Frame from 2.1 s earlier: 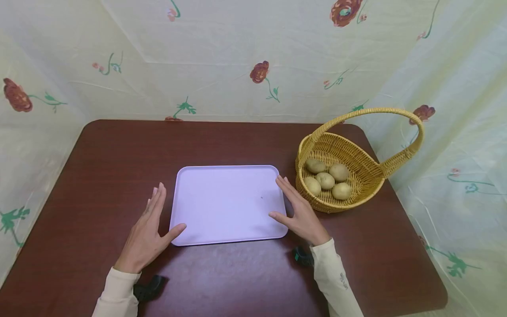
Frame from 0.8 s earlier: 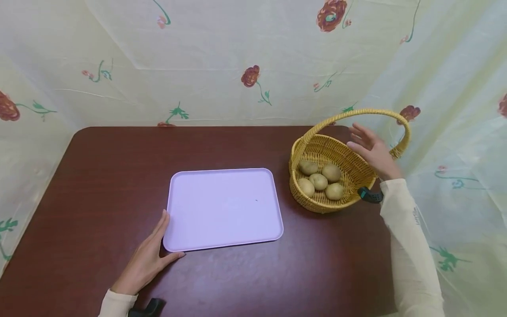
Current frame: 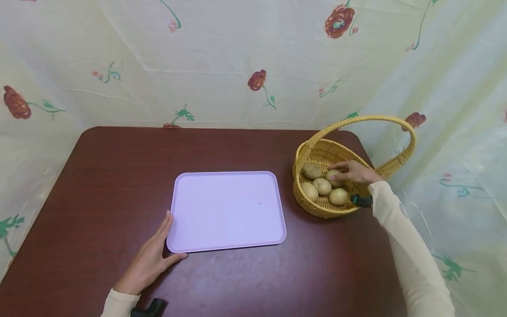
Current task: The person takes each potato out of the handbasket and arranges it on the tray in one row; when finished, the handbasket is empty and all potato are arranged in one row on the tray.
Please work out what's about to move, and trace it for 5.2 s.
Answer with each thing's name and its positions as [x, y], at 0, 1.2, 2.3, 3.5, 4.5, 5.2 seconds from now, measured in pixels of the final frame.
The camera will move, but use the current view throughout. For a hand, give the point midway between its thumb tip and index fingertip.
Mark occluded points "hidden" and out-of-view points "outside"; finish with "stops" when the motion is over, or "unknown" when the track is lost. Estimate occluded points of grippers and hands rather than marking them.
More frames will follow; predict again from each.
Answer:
potato: [334, 177] [283, 186] [265, 208] stops
kidney-shaped potato: [312, 172] [312, 172] [312, 172] [312, 172] [313, 173] [338, 156]
right hand: [330, 173] [276, 187] [256, 209] [347, 136] [309, 171] [338, 154]

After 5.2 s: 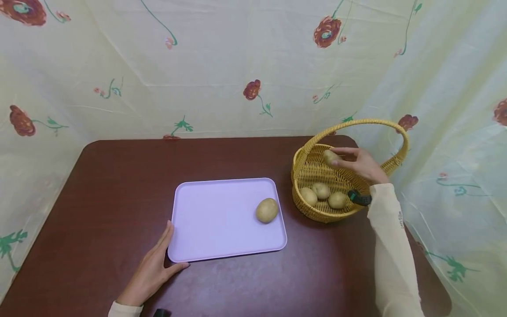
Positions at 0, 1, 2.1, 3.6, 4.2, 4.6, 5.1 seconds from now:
kidney-shaped potato: [333, 158] [244, 197] [245, 213] stops
right hand: [333, 157] [241, 197] [236, 216] [348, 144] [319, 176] [318, 187] [318, 187]

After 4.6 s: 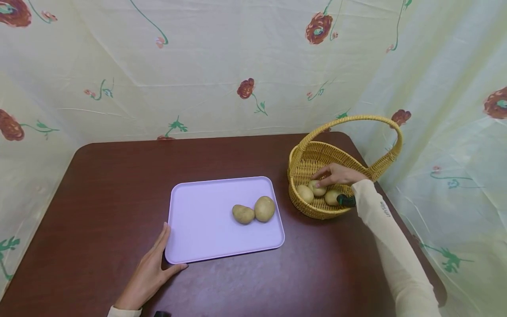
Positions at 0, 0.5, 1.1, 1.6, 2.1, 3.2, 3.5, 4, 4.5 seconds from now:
potato: [318, 188] [317, 188] [335, 159] [247, 182] [219, 214] [222, 215] stops
right hand: [314, 184] [314, 184] [336, 155] [249, 182] [213, 215] [213, 218] [213, 218] [215, 220] [217, 219]

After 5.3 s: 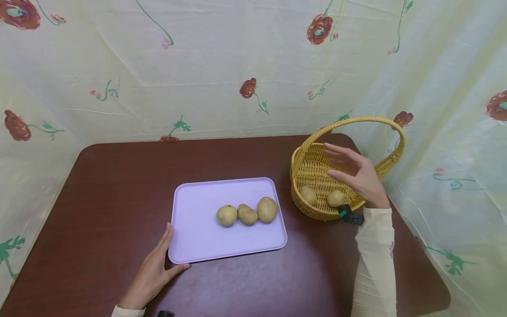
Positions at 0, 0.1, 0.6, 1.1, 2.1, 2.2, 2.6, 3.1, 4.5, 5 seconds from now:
potato: [307, 195] [307, 195] [307, 195] [308, 195] [308, 193] [312, 188] [316, 172] [220, 189] [204, 218] [204, 216]
right hand: [328, 160] [333, 153] [313, 158] [301, 188] [306, 188] [311, 183] [318, 168] [222, 186] [198, 214] [197, 212]

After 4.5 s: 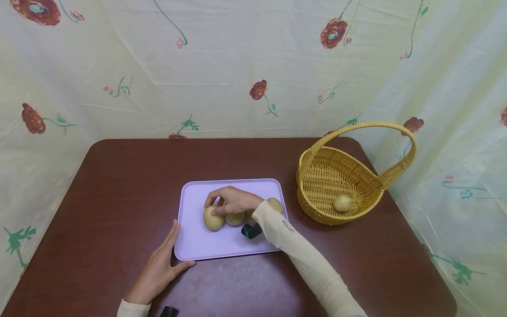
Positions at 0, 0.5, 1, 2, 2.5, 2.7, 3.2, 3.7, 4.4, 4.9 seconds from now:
potato: [342, 203] [342, 203] [342, 203] [342, 203] [342, 203] [342, 203] [342, 203] [343, 202] [344, 192] [308, 173]
right hand: [207, 214] [206, 211] [209, 218] [222, 200] [300, 184] [323, 182] [336, 173] [337, 196] [342, 188] [307, 170]

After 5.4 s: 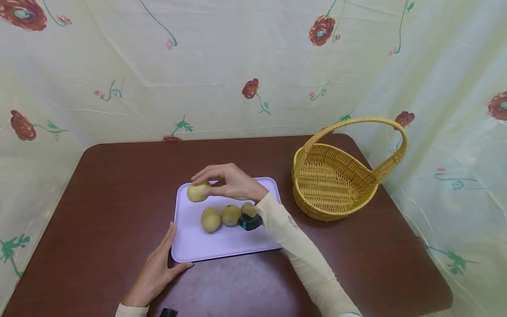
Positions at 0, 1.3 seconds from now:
potato: [198, 191] [189, 224]
right hand: [197, 191] [183, 224]

